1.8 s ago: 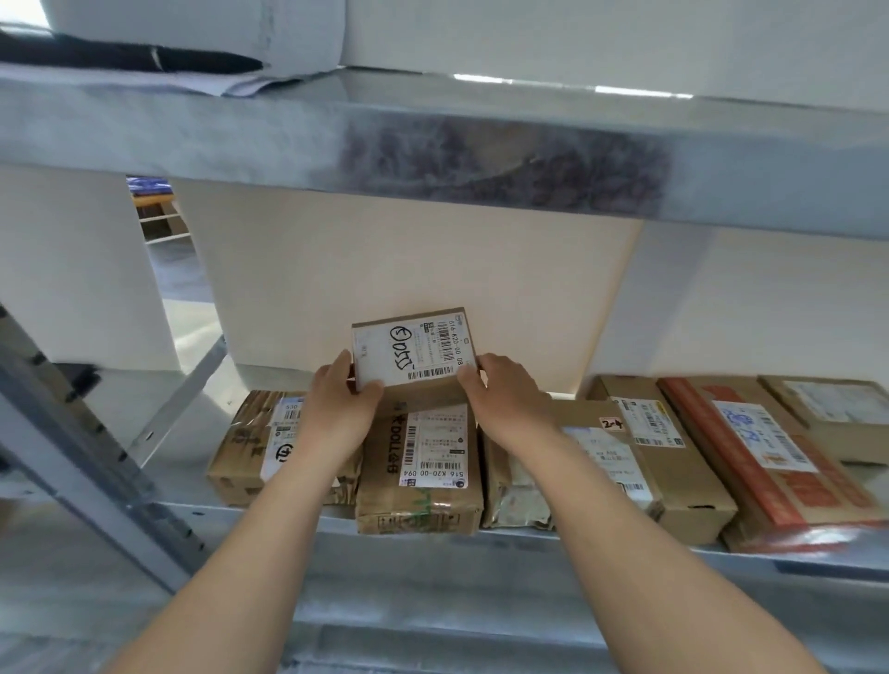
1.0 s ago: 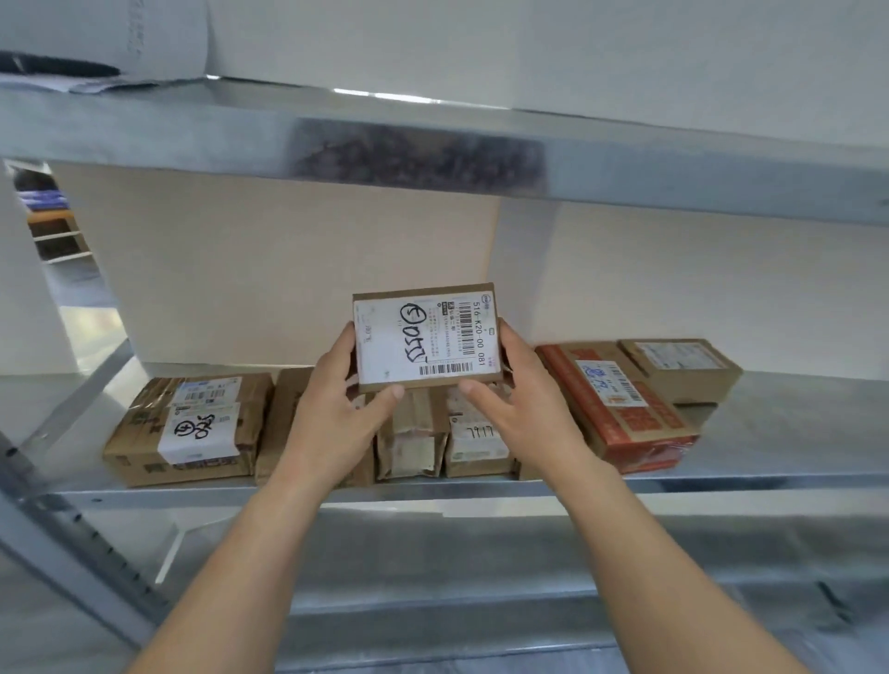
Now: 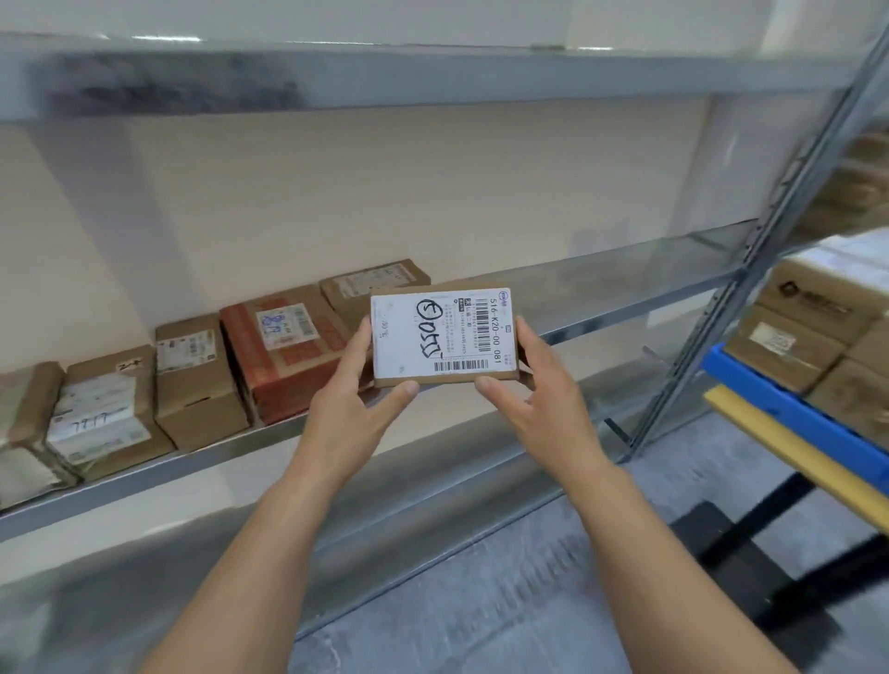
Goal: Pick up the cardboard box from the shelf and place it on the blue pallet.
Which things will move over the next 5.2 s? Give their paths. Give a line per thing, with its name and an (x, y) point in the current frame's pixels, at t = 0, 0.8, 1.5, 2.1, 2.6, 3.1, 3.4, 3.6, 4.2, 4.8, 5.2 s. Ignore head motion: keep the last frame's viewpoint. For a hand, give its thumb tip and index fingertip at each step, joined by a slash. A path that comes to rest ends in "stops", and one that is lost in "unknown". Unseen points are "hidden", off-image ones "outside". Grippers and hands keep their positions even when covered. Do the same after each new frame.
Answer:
small cardboard box with large white label marked 0555: (443, 335) (792, 340) outside outside outside outside outside outside outside outside outside
left hand: (418, 385)/(373, 309) (744, 365)/(744, 291) outside outside outside outside outside outside outside outside outside
right hand: (478, 381)/(506, 312) (822, 388)/outside outside outside outside outside outside outside outside outside outside

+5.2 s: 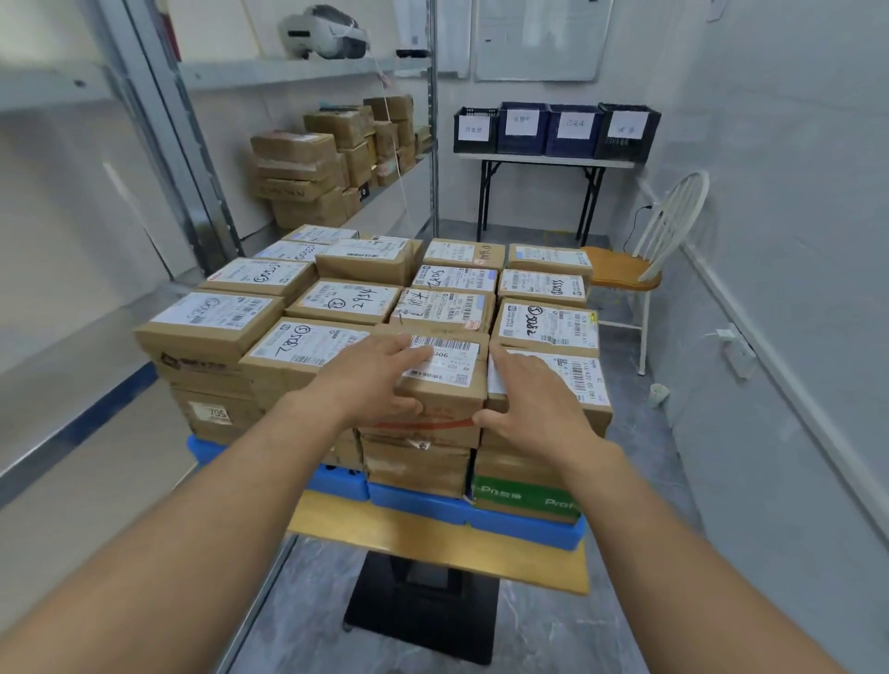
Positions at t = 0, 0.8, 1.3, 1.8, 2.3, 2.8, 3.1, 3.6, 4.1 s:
left hand: (423, 401)/(433, 337) (261, 460)/(246, 426) outside unknown
right hand: (472, 408)/(485, 327) (307, 450)/(303, 423) outside unknown

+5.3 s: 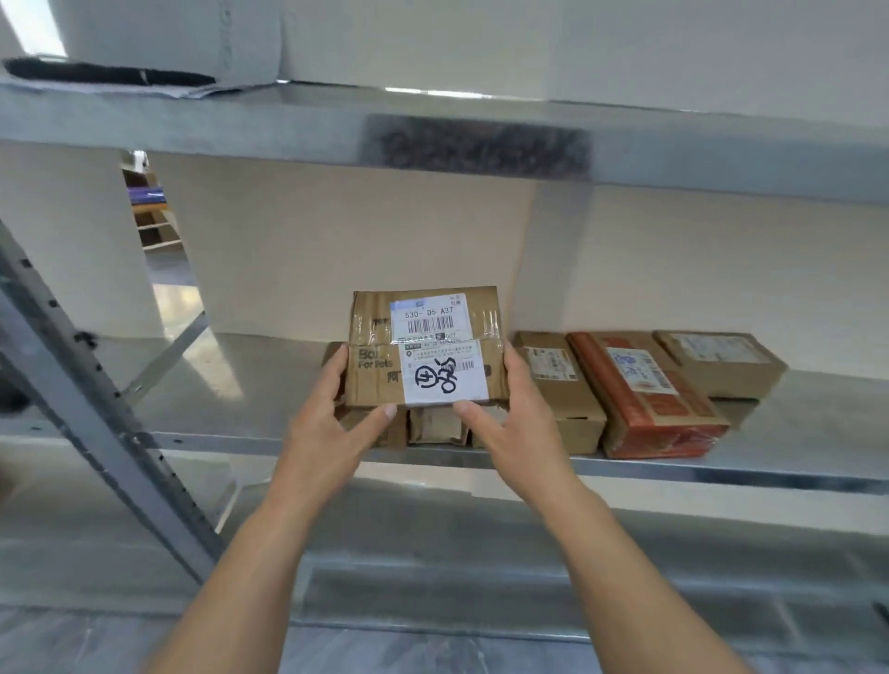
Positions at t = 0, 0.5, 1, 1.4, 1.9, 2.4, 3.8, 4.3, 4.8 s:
worn taped cardboard box with label marked 0925: (425, 347) (706, 401) outside outside outside outside outside outside outside
left hand: (392, 409)/(365, 338) (666, 461)/(628, 377) outside outside outside outside outside outside outside
right hand: (452, 401)/(496, 336) (730, 465)/(783, 397) outside outside outside outside outside outside outside

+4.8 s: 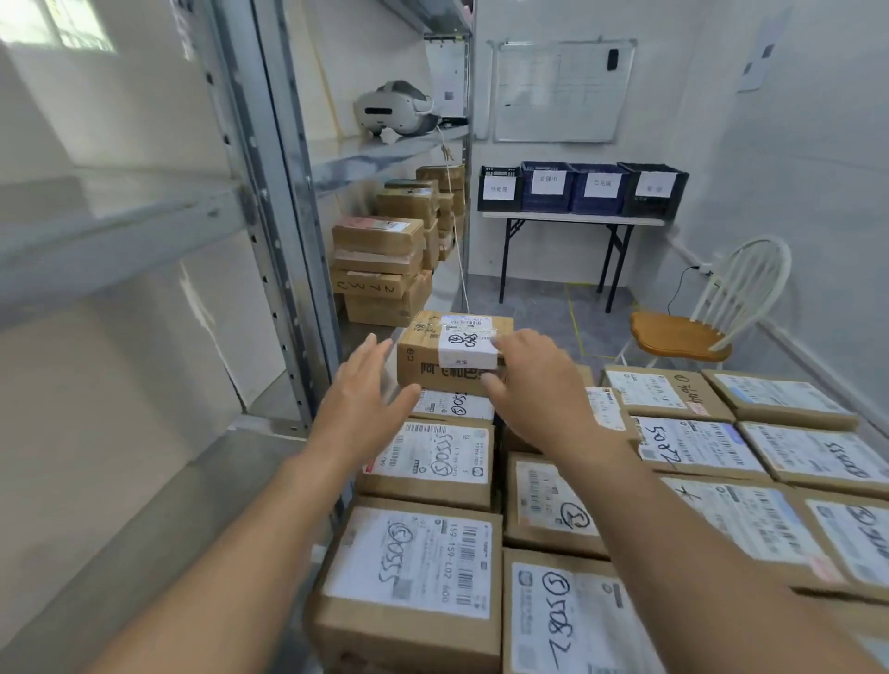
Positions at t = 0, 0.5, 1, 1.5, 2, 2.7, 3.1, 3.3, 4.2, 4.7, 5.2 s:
left hand: (418, 380)/(387, 328) outside/(287, 595) outside unknown
right hand: (489, 362)/(493, 340) (392, 669)/(391, 578) outside unknown

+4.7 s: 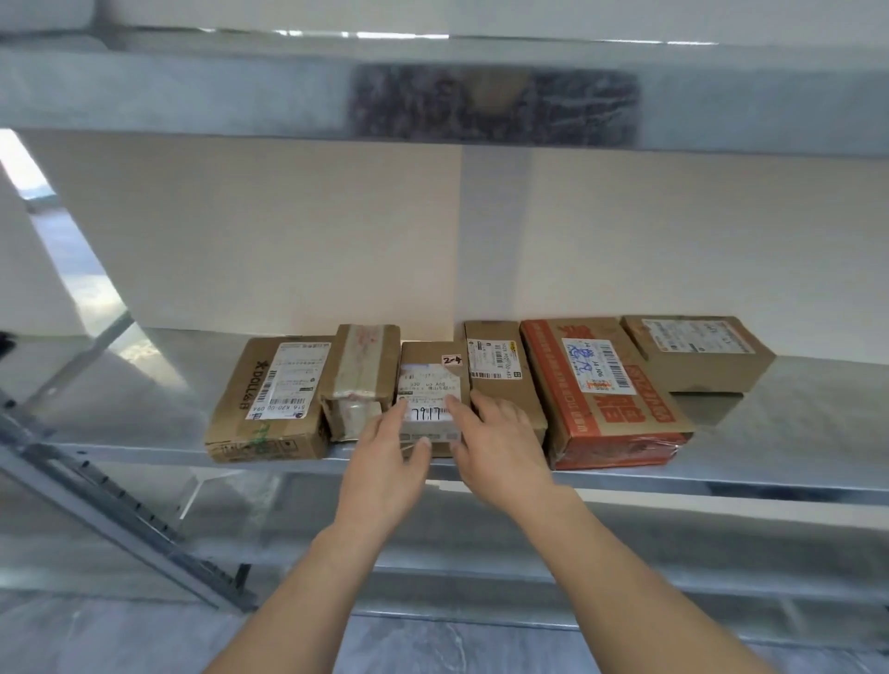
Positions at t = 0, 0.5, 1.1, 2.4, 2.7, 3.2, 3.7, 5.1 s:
small cardboard box marked 7917 with red 2-4 sticker: (432, 392) (412, 423) (405, 423) (460, 469) (658, 521) outside outside hidden
left hand: (423, 433)/(401, 390) (392, 441)/(367, 412) (401, 452)/(361, 429) (416, 539)/(391, 436) (636, 617)/(603, 481) outside outside unknown
right hand: (454, 435)/(450, 391) (442, 411)/(445, 381) (434, 395)/(450, 384) (491, 549)/(536, 444) (732, 639)/(776, 513) outside unknown

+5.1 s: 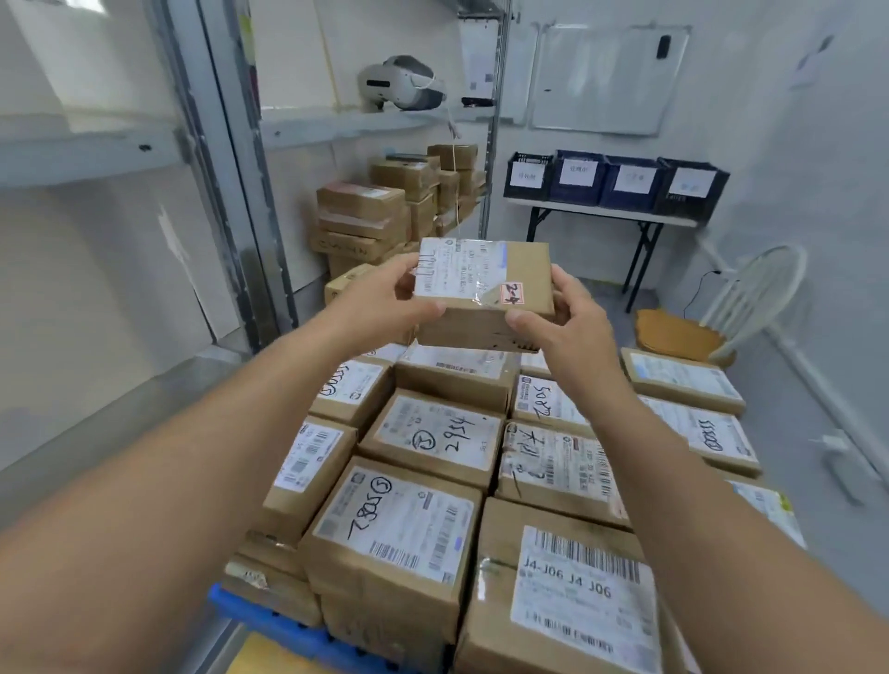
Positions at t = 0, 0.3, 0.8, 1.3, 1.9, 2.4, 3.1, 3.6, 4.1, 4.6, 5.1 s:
small cardboard box marked 7917 with red 2-4 sticker: (482, 289) (491, 265) (479, 303) (477, 312) (468, 308) (468, 308) (468, 308) hidden hidden hidden hidden
left hand: (442, 303)/(438, 253) (454, 270)/(451, 239) (444, 299)/(449, 284) (439, 303)/(431, 303) (416, 286)/(423, 264) (300, 492)/(278, 432) outside unknown
right hand: (511, 311)/(535, 259) (512, 277)/(530, 239) (489, 308)/(514, 284) (495, 319)/(509, 298) (462, 284)/(475, 247) (344, 482)/(340, 427) outside unknown

